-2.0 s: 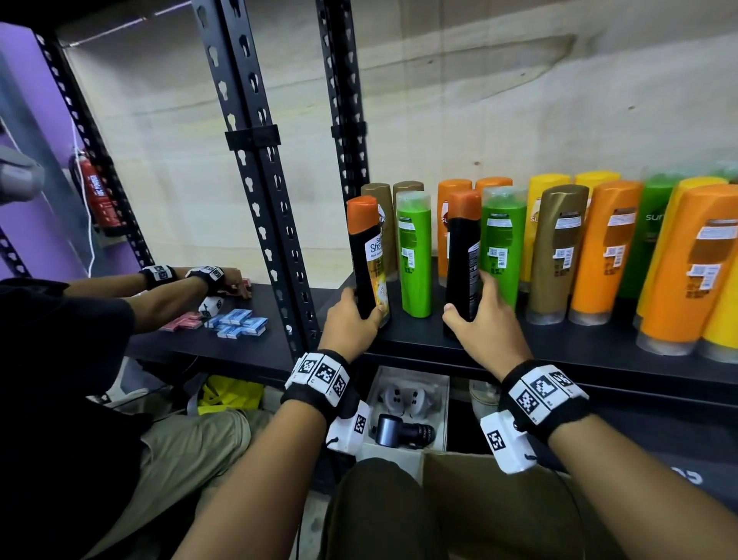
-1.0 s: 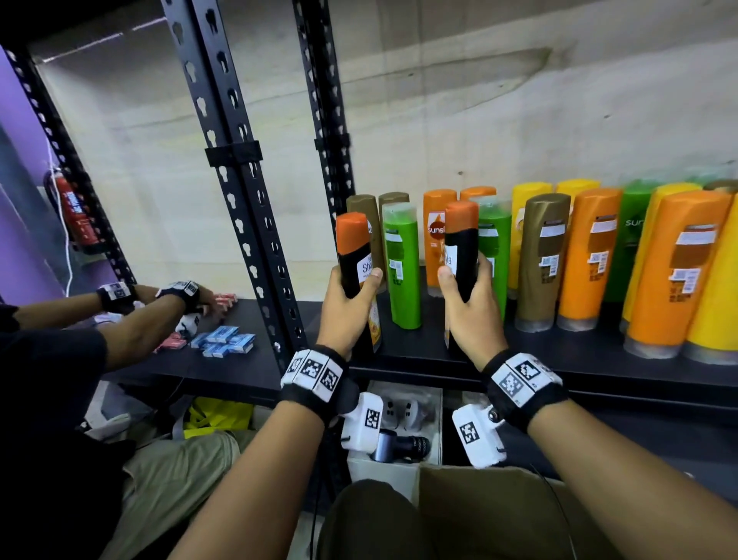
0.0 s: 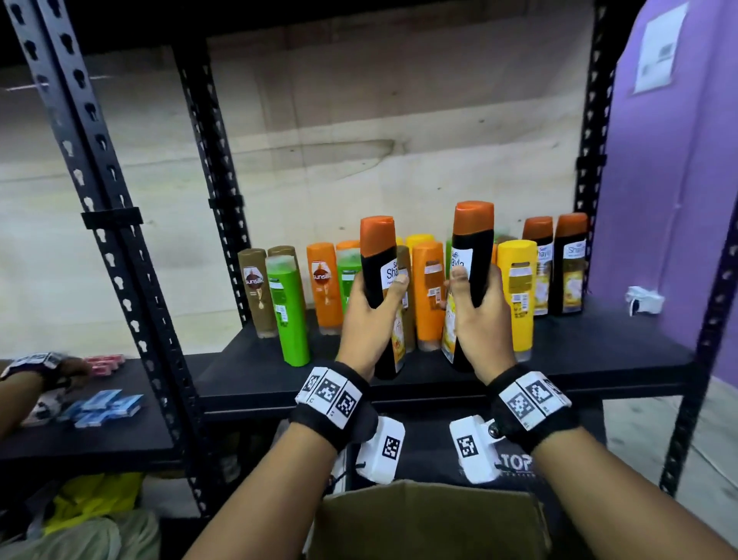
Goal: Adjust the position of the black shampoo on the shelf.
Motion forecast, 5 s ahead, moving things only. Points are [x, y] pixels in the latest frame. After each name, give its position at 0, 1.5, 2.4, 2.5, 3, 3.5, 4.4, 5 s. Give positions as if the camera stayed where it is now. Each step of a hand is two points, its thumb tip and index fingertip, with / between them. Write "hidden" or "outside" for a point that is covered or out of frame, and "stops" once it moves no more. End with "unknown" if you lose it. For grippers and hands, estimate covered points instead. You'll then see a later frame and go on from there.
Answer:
black shampoo bottle with orange cap: [383, 297] [593, 310] [574, 297] stops
black shampoo bottle with orange cap: [469, 285] [708, 314] [634, 289] [632, 291] [629, 290] [620, 291] stops
left hand: [402, 275]/[391, 261] [621, 292]/[599, 273] [600, 278]/[578, 265] [599, 279]/[577, 266] [599, 289]/[574, 274] [597, 289]/[573, 276] [593, 308]/[557, 296] [589, 328]/[559, 304]
right hand: [460, 267]/[465, 257] [698, 296]/[695, 291] [633, 275]/[625, 267] [630, 276]/[624, 269] [623, 282]/[642, 281] [636, 285]/[628, 283] [654, 294]/[624, 301] [658, 295]/[630, 294]

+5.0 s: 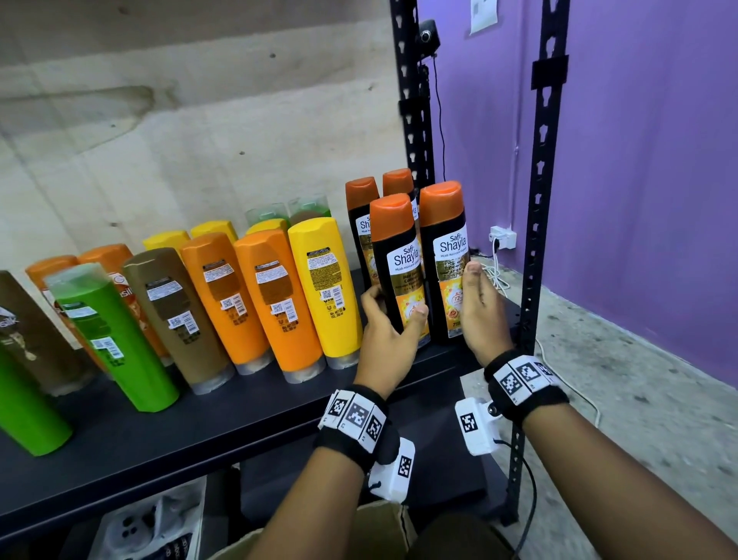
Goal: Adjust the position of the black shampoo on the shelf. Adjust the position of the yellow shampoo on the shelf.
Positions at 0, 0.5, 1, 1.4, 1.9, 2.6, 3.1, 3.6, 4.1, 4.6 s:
black shampoo bottle with orange cap: [400, 272] [401, 274] [402, 274] [401, 277] [403, 278] [387, 255] [378, 243] stops
black shampoo bottle with orange cap: [446, 261] [446, 262] [445, 261] [446, 262] [448, 262] [428, 245] [416, 236] [413, 232] stops
left hand: [418, 310]/[386, 286] [414, 312]/[393, 289] [417, 311]/[386, 288] [421, 310]/[380, 275] [421, 280]/[373, 235] [400, 265]/[361, 231] [392, 257]/[353, 223] [391, 256]/[351, 221] [389, 255]/[350, 223] [405, 289]/[356, 273]
right hand: [475, 263]/[458, 259] [469, 267]/[450, 267] [469, 268]/[456, 279] [450, 265]/[461, 248] [431, 274]/[456, 209] [413, 258]/[438, 205] [404, 248]/[429, 201] [400, 246]/[423, 200] [400, 245]/[425, 202] [413, 280]/[434, 247]

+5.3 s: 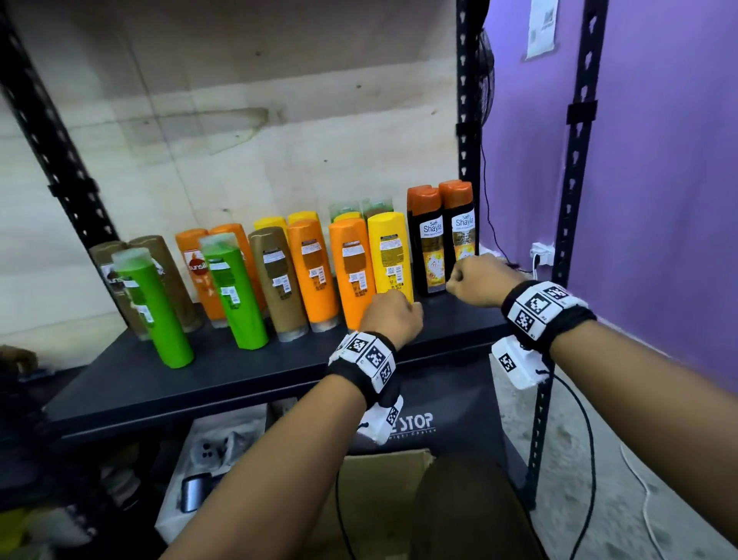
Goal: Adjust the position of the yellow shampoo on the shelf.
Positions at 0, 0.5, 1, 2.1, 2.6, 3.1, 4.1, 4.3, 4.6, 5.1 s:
orange shampoo bottle: [353, 274] [353, 274] [355, 272] [311, 286] stops
yellow shampoo bottle: [391, 261] [391, 261] [392, 269] [393, 271] [392, 271] [392, 268] [397, 271] [398, 271] [404, 268] [465, 263]
yellow shampoo bottle: [347, 216] [347, 216] [347, 216] [347, 216] [347, 216] [358, 263] [359, 268] [359, 269] [368, 269] [428, 266]
left hand: [416, 303]/[406, 321] [360, 314]/[351, 324] [369, 306]/[348, 295] [326, 321]/[301, 309] [330, 325]/[331, 325] [367, 302]/[338, 274] [376, 303]/[348, 287] [375, 302]/[354, 292] [384, 305]/[364, 293] [443, 301]/[421, 289]
right hand: [447, 281]/[460, 291] [403, 293]/[421, 286] [383, 292]/[407, 263] [383, 296]/[406, 273] [385, 296]/[408, 272] [391, 297]/[410, 272] [395, 301]/[412, 272] [393, 301]/[412, 273] [401, 299]/[417, 270] [458, 292]/[479, 256]

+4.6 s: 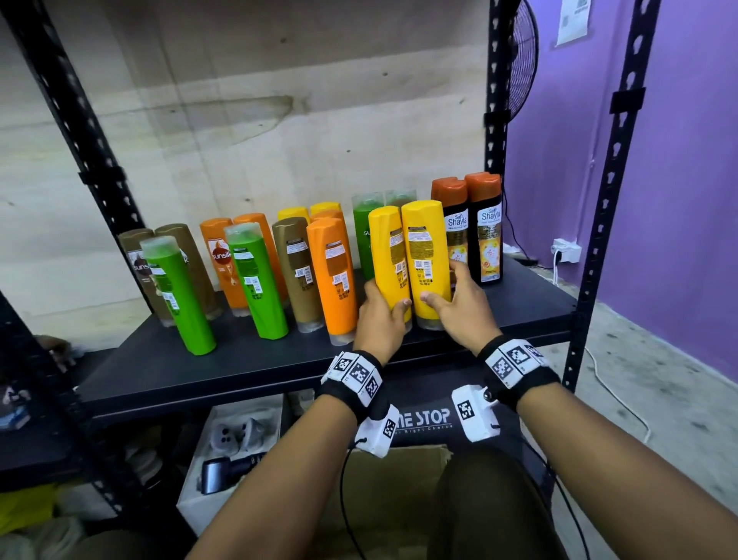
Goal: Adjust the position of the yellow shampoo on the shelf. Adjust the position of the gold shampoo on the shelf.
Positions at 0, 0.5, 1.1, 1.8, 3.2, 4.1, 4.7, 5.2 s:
orange shampoo bottle: [333, 281] [333, 281] [333, 281] [333, 281] [333, 281] [327, 277] [321, 273] [315, 269]
yellow shampoo bottle: [428, 262] [491, 258] [516, 247] stops
yellow shampoo bottle: [391, 262] [452, 261] [471, 245] [473, 241] [471, 247] stops
gold shampoo bottle: [400, 203] [400, 203] [400, 203] [400, 203] [400, 203] [394, 266] [320, 285] [286, 297]
left hand: [406, 299]/[386, 286] [467, 297]/[444, 284] [484, 281]/[460, 268] [486, 281]/[460, 262] [344, 305]/[335, 309] [341, 317]/[320, 300] [288, 347]/[284, 350] [272, 359]/[263, 345]
right hand: [423, 294]/[441, 264] [483, 288]/[506, 251] [508, 277]/[529, 255] [505, 274]/[528, 248] [408, 282]/[421, 275] [389, 288]/[407, 265] [317, 316]/[337, 280] [284, 328]/[306, 291]

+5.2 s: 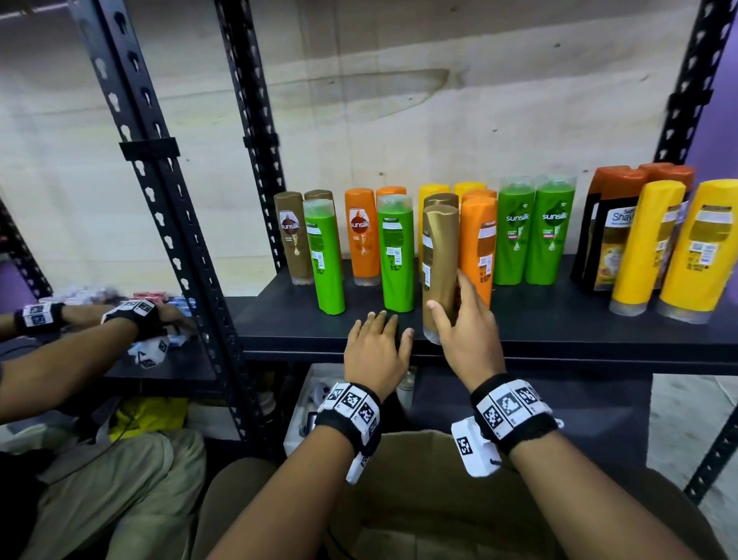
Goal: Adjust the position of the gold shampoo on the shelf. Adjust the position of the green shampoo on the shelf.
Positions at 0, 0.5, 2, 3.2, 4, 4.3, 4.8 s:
green shampoo bottle: [325, 256] [325, 256] [324, 249] [314, 262] [315, 262] [322, 268] [383, 271]
green shampoo bottle: [397, 254] [397, 254] [393, 267] [372, 265] [372, 268] [379, 275] [440, 268]
left hand: [407, 330]/[393, 315] [405, 334]/[392, 319] [340, 276]/[303, 251] [330, 278]/[298, 261] [335, 273]/[312, 264] [347, 281]/[323, 270] [411, 290]/[386, 273]
right hand: [433, 301]/[457, 268] [428, 294]/[450, 267] [363, 221]/[378, 193] [347, 246]/[379, 218] [346, 269]/[356, 262] [355, 271]/[363, 264] [426, 263]/[427, 249]

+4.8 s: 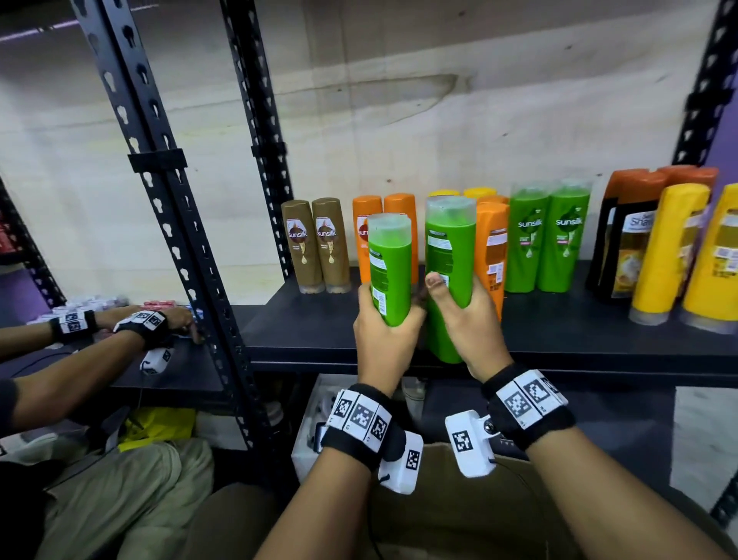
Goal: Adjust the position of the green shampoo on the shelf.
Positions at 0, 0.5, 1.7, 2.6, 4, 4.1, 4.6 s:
green shampoo bottle: [391, 281] [500, 264] [546, 261] [552, 262] stops
green shampoo bottle: [450, 277] [573, 276] [599, 268] stops
left hand: [419, 300]/[394, 283] [534, 288]/[504, 269] [577, 276]/[531, 257] [570, 275]/[539, 265] [566, 292]/[532, 268] [566, 290]/[527, 257] [567, 281]/[530, 241]
right hand: [435, 273]/[436, 258] [558, 271]/[554, 260] [635, 266]/[614, 252] [618, 268]/[601, 270] [580, 279]/[610, 248] [578, 280]/[608, 247] [578, 283]/[627, 226]

